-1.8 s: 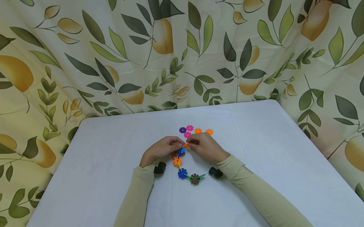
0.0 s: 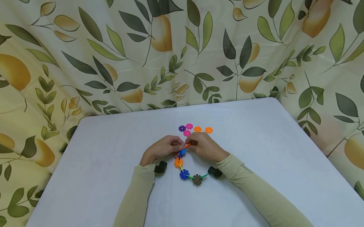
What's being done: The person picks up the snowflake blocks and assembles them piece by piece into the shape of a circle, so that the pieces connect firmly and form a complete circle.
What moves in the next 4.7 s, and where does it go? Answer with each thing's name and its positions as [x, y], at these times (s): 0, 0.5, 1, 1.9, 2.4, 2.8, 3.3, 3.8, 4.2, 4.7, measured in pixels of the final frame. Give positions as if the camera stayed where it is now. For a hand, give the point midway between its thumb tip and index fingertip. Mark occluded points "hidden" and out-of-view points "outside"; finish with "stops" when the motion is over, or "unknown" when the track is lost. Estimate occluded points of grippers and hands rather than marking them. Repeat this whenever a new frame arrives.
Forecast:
orange snowflake block: [187, 146] [185, 146] [186, 147] [186, 147] [186, 147] [185, 148] [184, 148] [182, 149] stops
orange snowflake block: [209, 130] [209, 130] [208, 129] [207, 140] [194, 144] [190, 145] [189, 145] [188, 146] stops
right hand: [193, 146] [202, 132] [214, 128] [214, 139] [202, 143] [198, 144] [196, 144] [198, 132] [202, 126] [195, 127]

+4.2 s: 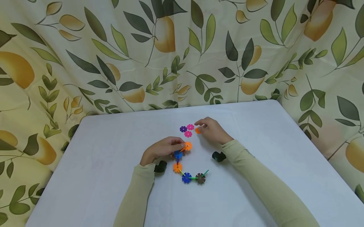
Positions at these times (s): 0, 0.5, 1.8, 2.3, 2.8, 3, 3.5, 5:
multicolored snowflake block chain: [177, 168] [177, 168] [178, 168] [178, 168] [178, 169] [178, 168] [177, 169] [183, 174]
orange snowflake block: [188, 146] [187, 146] [187, 146] [187, 146] [187, 146] [187, 146] [187, 146] [181, 150]
pink snowflake block: [191, 127] [190, 127] [205, 137] [197, 141] [195, 145] [194, 146] [193, 145] [186, 144]
orange snowflake block: [198, 131] [198, 129] [207, 131] stops
right hand: [204, 127] [196, 128] [213, 137] [206, 142] [203, 147] [202, 147] [201, 147] [198, 131]

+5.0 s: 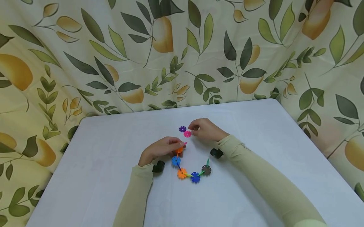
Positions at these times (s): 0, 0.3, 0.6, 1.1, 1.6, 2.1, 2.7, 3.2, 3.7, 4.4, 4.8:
pink snowflake block: [187, 134] [187, 134] [187, 134] [190, 135] [192, 138] [189, 142] [187, 143] stops
purple snowflake block: [183, 129] [183, 129] [183, 129] [183, 129] [183, 129] [183, 129] [183, 129] [183, 129] [183, 129] [183, 128] [190, 131]
right hand: [197, 131] [195, 130] [194, 133] [198, 134] [200, 138] [197, 141] [195, 142] [193, 143] [191, 128] [189, 130] [196, 132]

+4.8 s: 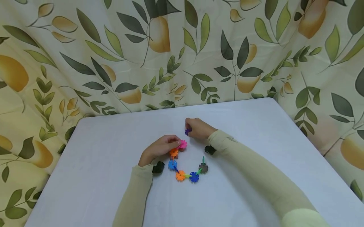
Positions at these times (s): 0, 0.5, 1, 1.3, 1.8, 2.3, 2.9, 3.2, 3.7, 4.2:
purple snowflake block: [188, 131] [194, 136] [194, 142] [192, 143] [191, 144] stops
right hand: [194, 132] [200, 140] [200, 145] [198, 146] [197, 147] [196, 149] [196, 147] [195, 147] [195, 147] [202, 132]

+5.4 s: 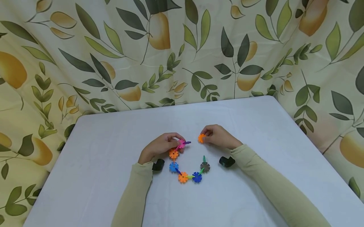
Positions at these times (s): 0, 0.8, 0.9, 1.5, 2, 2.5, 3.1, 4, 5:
multicolored snowflake block chain: [183, 178] [183, 178] [183, 178] [183, 179] [183, 179] [183, 179] [189, 176] [192, 169] [190, 170]
pink snowflake block: [181, 144] [181, 145] [181, 145] [181, 146] [181, 146] [181, 146] [179, 147] [179, 150] [178, 151]
orange snowflake block: [201, 138] [194, 143] [193, 144] [192, 144] [192, 144] [192, 144] [190, 143] stops
right hand: [209, 138] [201, 143] [200, 143] [200, 142] [212, 154] [210, 163] [208, 155] [205, 147] [202, 147]

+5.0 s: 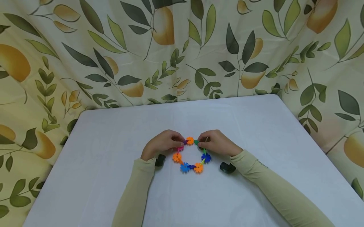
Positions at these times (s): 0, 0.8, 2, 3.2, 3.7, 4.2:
left hand: [191, 144] [193, 144] [194, 144] [195, 144] [192, 136] [174, 142]

